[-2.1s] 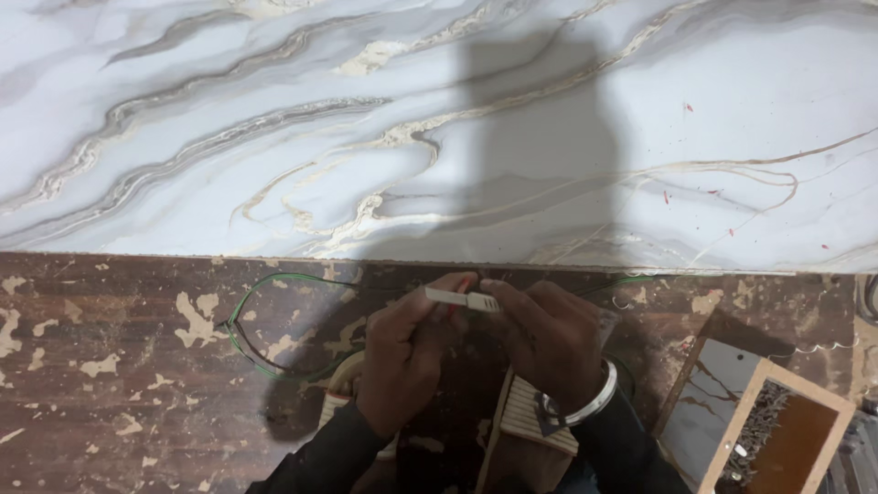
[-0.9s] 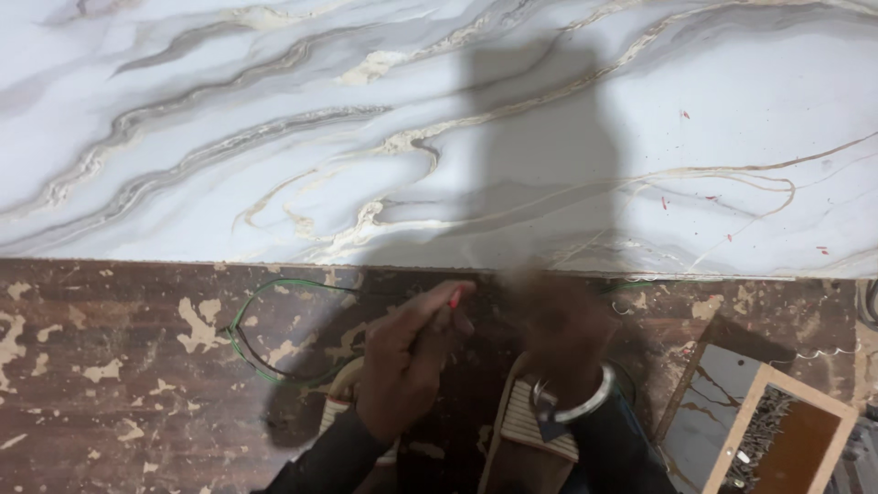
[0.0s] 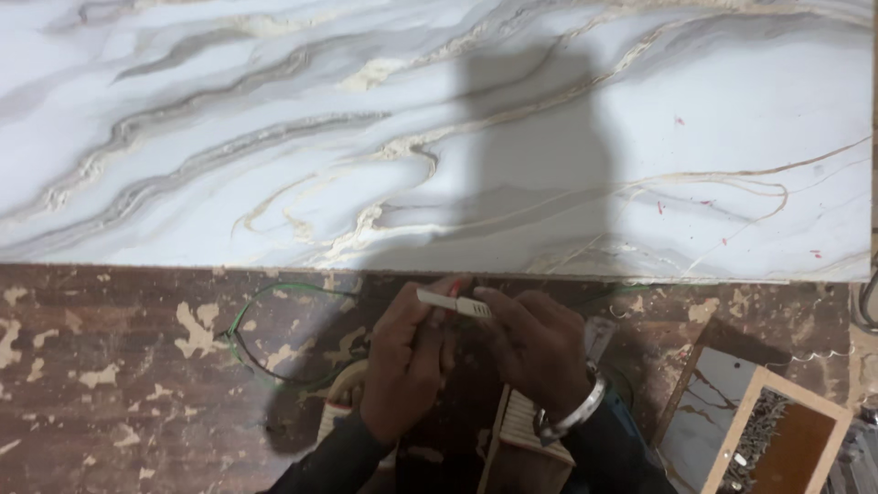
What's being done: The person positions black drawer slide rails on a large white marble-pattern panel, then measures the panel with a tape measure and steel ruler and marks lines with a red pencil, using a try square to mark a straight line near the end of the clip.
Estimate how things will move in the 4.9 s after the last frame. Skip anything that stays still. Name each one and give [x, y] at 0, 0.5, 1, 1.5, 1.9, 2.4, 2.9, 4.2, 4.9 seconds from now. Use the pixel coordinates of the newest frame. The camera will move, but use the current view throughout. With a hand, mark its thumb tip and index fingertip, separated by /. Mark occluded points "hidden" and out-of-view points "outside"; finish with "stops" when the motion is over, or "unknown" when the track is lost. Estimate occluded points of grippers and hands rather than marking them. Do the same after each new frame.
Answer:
red pencil: [449, 302] [444, 305] [438, 311] [436, 305] [445, 306] [439, 305] [449, 291] [435, 295] [430, 306]
left hand: [442, 309]/[464, 283] [432, 306]/[455, 282] [428, 304]/[448, 281] [432, 313]/[444, 279] [439, 314]/[457, 283] [437, 308]/[458, 281] [444, 306]/[461, 283] [443, 298]/[441, 273] [447, 300]/[439, 288]
right hand: [487, 321]/[489, 300] [483, 319]/[485, 296] [481, 318]/[481, 296] [501, 302]/[502, 285] [542, 254]/[544, 260] [544, 274]/[545, 267] [490, 311]/[495, 292] [489, 304]/[493, 285] [495, 300]/[499, 286]

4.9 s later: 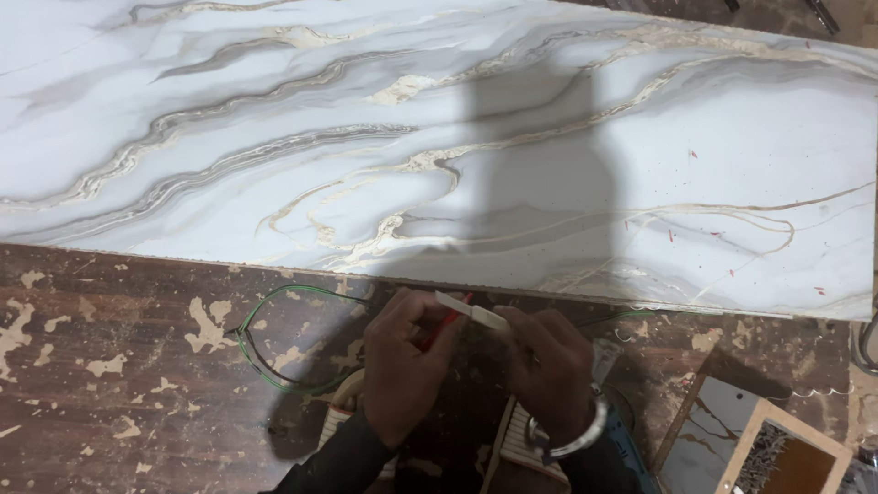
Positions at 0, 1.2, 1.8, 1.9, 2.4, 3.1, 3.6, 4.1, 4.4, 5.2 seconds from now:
red pencil: [446, 322] [452, 314] [459, 309] [456, 312] [455, 318] [452, 321] [453, 320] [450, 319] [451, 316] [450, 301]
white utility knife: [487, 318] [489, 319] [532, 307] [502, 318] [494, 314] [527, 307] [527, 302] [557, 302] [488, 317] [557, 331]
left hand: [462, 318]/[455, 306] [456, 319]/[466, 280] [454, 322]/[470, 278] [453, 322]/[470, 281] [458, 322]/[472, 291] [462, 325]/[470, 295] [457, 323]/[461, 299] [457, 319]/[459, 299] [460, 318]/[459, 299] [453, 308]/[460, 289]
right hand: [507, 321]/[511, 307] [497, 330]/[503, 308] [528, 314]/[536, 300] [512, 323]/[516, 310] [512, 320]/[515, 307] [521, 317]/[526, 304] [517, 313]/[521, 307] [544, 302]/[547, 300] [506, 322]/[513, 315] [557, 336]/[527, 312]

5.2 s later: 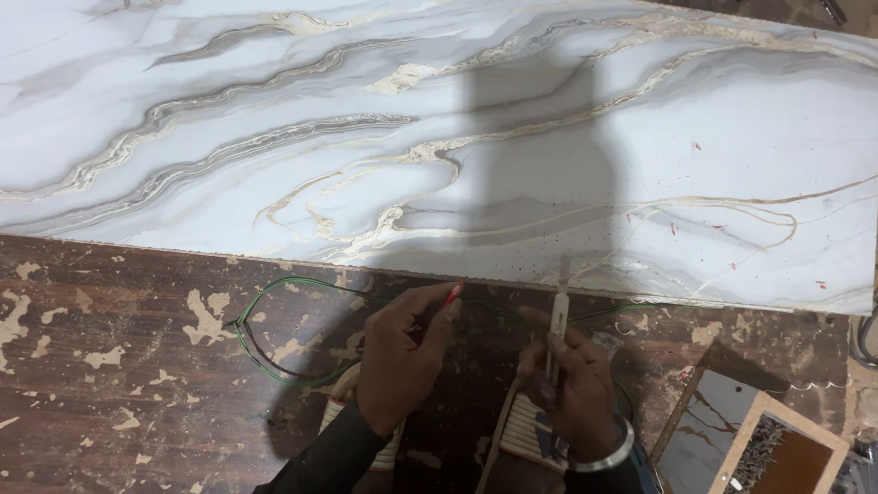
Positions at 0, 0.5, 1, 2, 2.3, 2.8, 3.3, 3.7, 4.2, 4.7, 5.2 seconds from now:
red pencil: [450, 299] [455, 298] [460, 296] [549, 358] [658, 477] [502, 315] [339, 275] [372, 275] [664, 369] [632, 160] [608, 155]
white utility knife: [557, 329] [529, 322] [553, 336] [609, 379] stops
left hand: [453, 307]/[460, 287] [458, 307]/[465, 291] [461, 309]/[469, 288] [553, 368]/[554, 343] [455, 349]/[460, 339] [387, 325]/[395, 318] outside [278, 490]/[247, 477] [399, 212]/[412, 197] outside outside
right hand: [557, 335]/[527, 310] [527, 338]/[509, 295] [539, 371]/[530, 304] [545, 390]/[539, 367] [648, 474]/[644, 479] [509, 348]/[497, 322] [391, 292]/[352, 296] [411, 278]/[347, 272] [635, 375]/[659, 337] [607, 149]/[621, 128] [584, 160]/[603, 132]

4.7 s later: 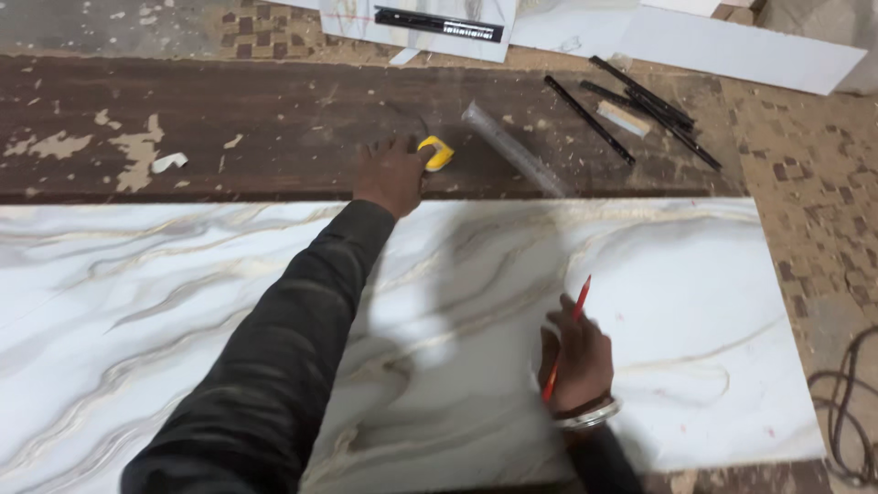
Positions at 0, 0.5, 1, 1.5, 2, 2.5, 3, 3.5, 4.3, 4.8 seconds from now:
red pencil: [567, 339] [546, 328] [628, 483] outside [852, 484] [831, 473] [825, 463] [825, 462] outside [796, 482]
yellow tape measure: [435, 154] [432, 149] [582, 459] [581, 468] [569, 478] [570, 469] [576, 475] [583, 470] [560, 475] [516, 481]
left hand: [428, 177]/[438, 142] [441, 164]/[437, 115] outside/[595, 451] [626, 493]/[598, 463] [593, 490]/[586, 456] [596, 474]/[585, 444] [604, 471]/[596, 450] [615, 466]/[605, 447] [589, 466]/[585, 451] [548, 473]/[540, 457]
right hand: [543, 327]/[550, 311] [527, 332]/[537, 309] [603, 454]/[595, 435] [817, 478]/[802, 478] [823, 432]/[830, 439] [810, 436]/[811, 439] [790, 438]/[792, 438] [788, 437]/[797, 438] outside/[858, 432] [790, 469]/[739, 451]

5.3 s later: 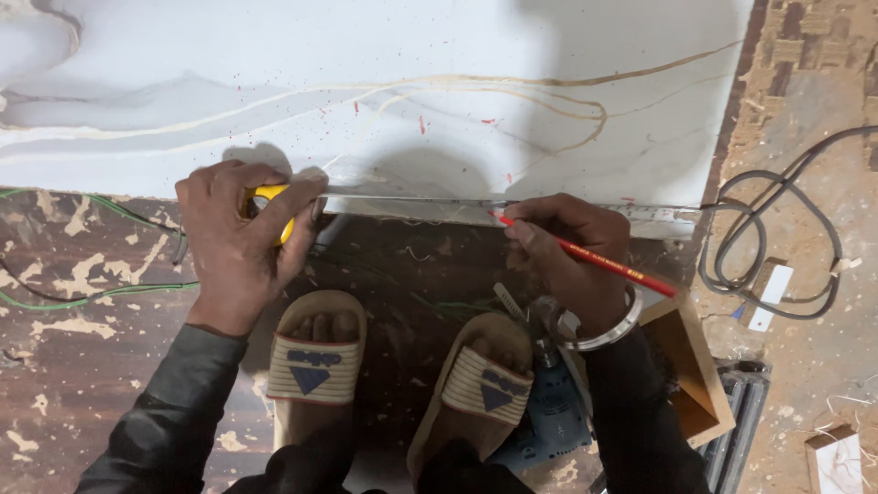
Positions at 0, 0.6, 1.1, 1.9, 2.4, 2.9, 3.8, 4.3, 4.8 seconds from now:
red pencil: [586, 255] [607, 263] [763, 283] [735, 289] [632, 276] stops
left hand: [310, 205]/[316, 183] [313, 204]/[317, 192] [307, 207]/[313, 186] [306, 206]/[313, 187] [308, 205]/[310, 193] [304, 208]/[306, 197] stops
right hand: [527, 227]/[521, 215] [550, 228]/[543, 219] [746, 209]/[727, 206] [710, 218]/[713, 221] [581, 226]/[569, 229] [565, 237]/[565, 227] stops

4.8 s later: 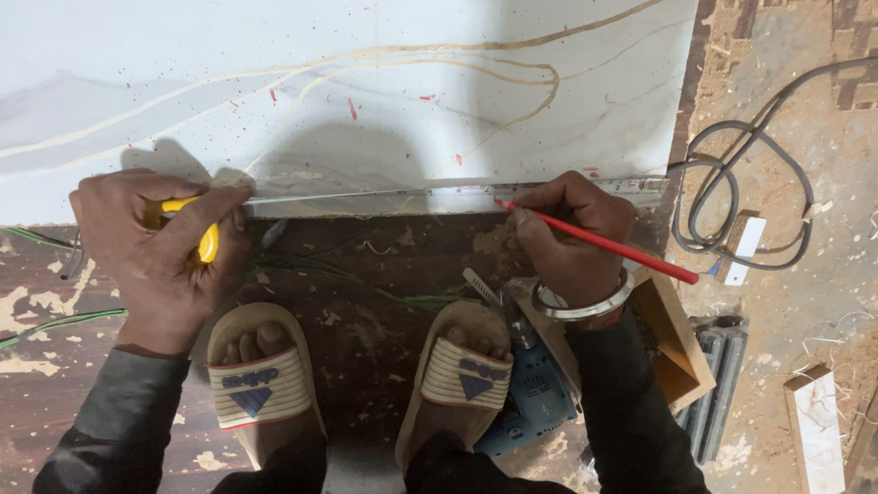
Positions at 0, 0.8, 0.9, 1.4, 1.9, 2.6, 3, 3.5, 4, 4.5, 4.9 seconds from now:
red pencil: [597, 240] [596, 239] [595, 242] [623, 244] [590, 252] [608, 241] [607, 242] [580, 247] stops
yellow tape measure: [193, 225] [194, 224] [193, 223] [196, 222] [198, 216] [170, 215] [160, 218] stops
left hand: [238, 212]/[240, 200] [238, 210]/[243, 201] [238, 210]/[242, 201] [241, 211]/[242, 193] [244, 207]/[246, 183] [216, 202]/[214, 180] [204, 211]/[206, 189] [203, 218]/[204, 200] stops
right hand: [525, 209]/[523, 203] [526, 207]/[524, 202] [526, 205]/[524, 200] [561, 210]/[553, 204] [523, 212]/[521, 201] [541, 198]/[540, 192] [534, 204]/[533, 195] [509, 214]/[510, 202] [505, 210]/[507, 198] stops

